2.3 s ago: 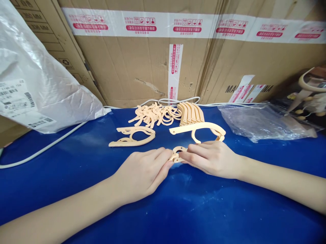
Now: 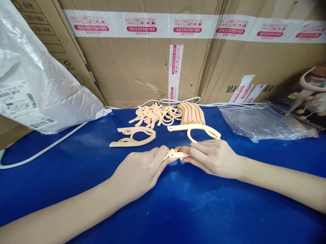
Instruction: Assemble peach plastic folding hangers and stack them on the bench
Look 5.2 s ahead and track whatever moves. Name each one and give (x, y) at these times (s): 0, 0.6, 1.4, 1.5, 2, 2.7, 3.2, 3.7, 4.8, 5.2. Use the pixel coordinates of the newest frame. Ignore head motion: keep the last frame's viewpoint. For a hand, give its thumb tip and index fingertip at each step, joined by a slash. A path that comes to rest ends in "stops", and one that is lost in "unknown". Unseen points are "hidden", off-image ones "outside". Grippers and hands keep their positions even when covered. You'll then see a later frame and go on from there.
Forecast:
peach hanger end clip piece: (167, 156) (167, 157) (167, 157) (167, 157) (167, 157) (164, 159) (165, 161) (166, 162) (167, 164) (167, 165)
left hand: (170, 159)/(166, 157) (171, 160)/(161, 163) (170, 160)/(158, 163) (170, 161)/(158, 164) (172, 161)/(160, 165) (168, 158)/(164, 163) (174, 166)/(165, 163) (178, 167)/(162, 166) (175, 166)/(159, 167) (174, 168)/(160, 169)
right hand: (184, 161)/(182, 151) (186, 162)/(184, 152) (185, 161)/(182, 153) (185, 161)/(183, 153) (186, 161)/(183, 154) (185, 160)/(183, 152) (186, 161)/(183, 153) (186, 164)/(184, 156) (186, 166)/(184, 155) (187, 167)/(184, 157)

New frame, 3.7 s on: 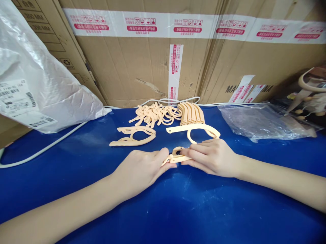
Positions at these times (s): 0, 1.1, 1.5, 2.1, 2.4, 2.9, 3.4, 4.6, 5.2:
peach folding hanger body with hook: (202, 138) (201, 139) (201, 139) (200, 140) (201, 140) (200, 141) (200, 141) (207, 125) (215, 132)
peach hanger end clip piece: (166, 161) (167, 163) (167, 164) (167, 163) (166, 162) (164, 162) (164, 163) (159, 166) (158, 155)
left hand: (178, 166)/(162, 165) (175, 165)/(159, 166) (174, 167)/(160, 168) (173, 165)/(159, 166) (172, 163)/(159, 165) (171, 161)/(157, 165) (171, 161)/(157, 165) (171, 161)/(154, 165) (173, 158)/(158, 155)
right hand: (186, 163)/(184, 155) (186, 165)/(184, 155) (187, 166)/(183, 156) (186, 165)/(183, 159) (186, 164)/(180, 158) (185, 163)/(179, 159) (185, 163)/(180, 160) (184, 148)/(182, 146) (185, 166)/(184, 156)

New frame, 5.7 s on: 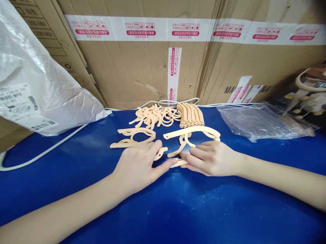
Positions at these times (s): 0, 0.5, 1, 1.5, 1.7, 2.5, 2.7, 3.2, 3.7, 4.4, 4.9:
peach folding hanger body with hook: (201, 140) (202, 137) (201, 137) (199, 138) (200, 138) (199, 138) (200, 139) (200, 139) (198, 141) (194, 147) (194, 148)
peach hanger end clip piece: (158, 155) (164, 158) (163, 159) (164, 159) (165, 159) (165, 160) (166, 161) (167, 163) (167, 164) (167, 163) (164, 168)
left hand: (174, 158)/(157, 156) (176, 161)/(163, 162) (174, 160)/(160, 161) (174, 162)/(163, 160) (174, 163)/(162, 164) (176, 164)/(162, 164) (177, 165)/(162, 165) (176, 166)/(162, 166) (175, 166)/(161, 167) (175, 164)/(160, 165) (175, 166)/(159, 169)
right hand: (184, 167)/(184, 155) (184, 161)/(186, 153) (184, 161)/(184, 152) (183, 164)/(184, 154) (184, 165)/(183, 154) (183, 164)/(184, 154) (184, 165)/(184, 154) (184, 165)/(185, 156) (184, 166)/(184, 159) (180, 165)/(192, 168) (182, 167)/(187, 168)

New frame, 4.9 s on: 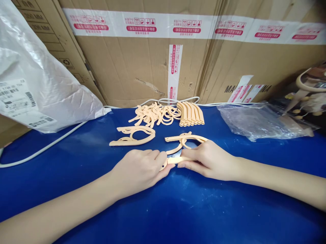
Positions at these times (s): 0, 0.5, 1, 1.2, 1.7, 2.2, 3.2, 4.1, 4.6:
peach folding hanger body with hook: (194, 146) (193, 148) (193, 150) (192, 149) (190, 159) (190, 161) (187, 149) (185, 143) (185, 143)
peach hanger end clip piece: (164, 166) (164, 171) (158, 175) (155, 177) (149, 181) (158, 183) (161, 165) hidden hidden
left hand: (174, 164)/(158, 167) (175, 170)/(161, 171) (175, 173)/(165, 173) (176, 171)/(166, 171) (175, 187)/(169, 182) (173, 171)/(175, 167) (156, 154)/(181, 154) (170, 162)/(180, 158) (169, 161)/(180, 160)
right hand: (181, 165)/(186, 167) (181, 171)/(188, 168) (192, 137)/(189, 140) (192, 136)/(188, 133) (186, 145)/(183, 140) (186, 143)/(183, 138) (188, 134)/(185, 130) (187, 135)/(184, 128) (186, 136)/(183, 129)

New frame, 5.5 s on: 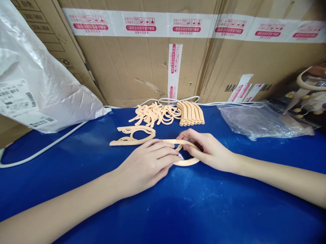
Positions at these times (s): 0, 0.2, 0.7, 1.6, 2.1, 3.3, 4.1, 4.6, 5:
peach folding hanger body with hook: (183, 151) (183, 151) (183, 147) (176, 163) (175, 171) (168, 165) (170, 165) (170, 165) (170, 170)
peach hanger end clip piece: hidden hidden hidden (162, 144) (167, 149) (171, 148) (171, 145) (171, 145) (172, 148)
peach hanger end clip piece: (179, 147) (179, 147) (179, 147) (179, 147) (179, 147) (179, 147) (188, 157) (190, 164) (208, 181)
left hand: (172, 163)/(182, 161) (172, 163)/(181, 161) (169, 161)/(179, 159) (163, 161)/(165, 168) (168, 159)/(164, 150) (169, 152)/(170, 150) (164, 151)/(165, 150) (164, 152)/(165, 150) (164, 154)/(167, 152)
right hand: (187, 148)/(179, 143) (187, 148)/(180, 144) (187, 140)/(182, 130) (194, 129)/(189, 136) (187, 149)/(191, 159) (188, 150)/(181, 143) (184, 152)/(178, 133) (182, 151)/(187, 152) (182, 162)/(205, 167)

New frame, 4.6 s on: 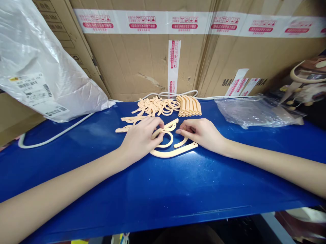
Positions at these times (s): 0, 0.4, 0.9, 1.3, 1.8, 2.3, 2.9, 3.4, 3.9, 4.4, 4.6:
peach folding hanger body with hook: (167, 143) (167, 147) (167, 147) (167, 147) (166, 148) (165, 146) (166, 140) (164, 136) (163, 135) (164, 133) (163, 132)
peach hanger end clip piece: (168, 127) (170, 129) (171, 131) (171, 130) (171, 131) (172, 130) (171, 124) (169, 122) (170, 123) (170, 121) (169, 120)
peach hanger end clip piece: (184, 140) (196, 148) (198, 150) (200, 150) (205, 153) (212, 152) (197, 137) (199, 133) (199, 132) (196, 131) (195, 130)
left hand: (162, 132)/(163, 131) (163, 134)/(165, 133) (164, 134)/(166, 134) (165, 133)/(166, 133) (164, 133)/(165, 133) (165, 133)/(170, 133) (173, 152)/(168, 152) (172, 147)/(167, 146) (171, 144)/(170, 146) (171, 139)/(171, 146) (172, 139)/(176, 142)
right hand: (178, 132)/(183, 134) (178, 139)/(197, 144) (178, 140)/(191, 145) (178, 140)/(187, 143) (179, 141)/(185, 142) (192, 138)/(210, 136) (195, 136)/(190, 139) (191, 133)/(183, 128) (192, 129)/(193, 129) (191, 129)/(191, 132) (192, 127)/(191, 131)

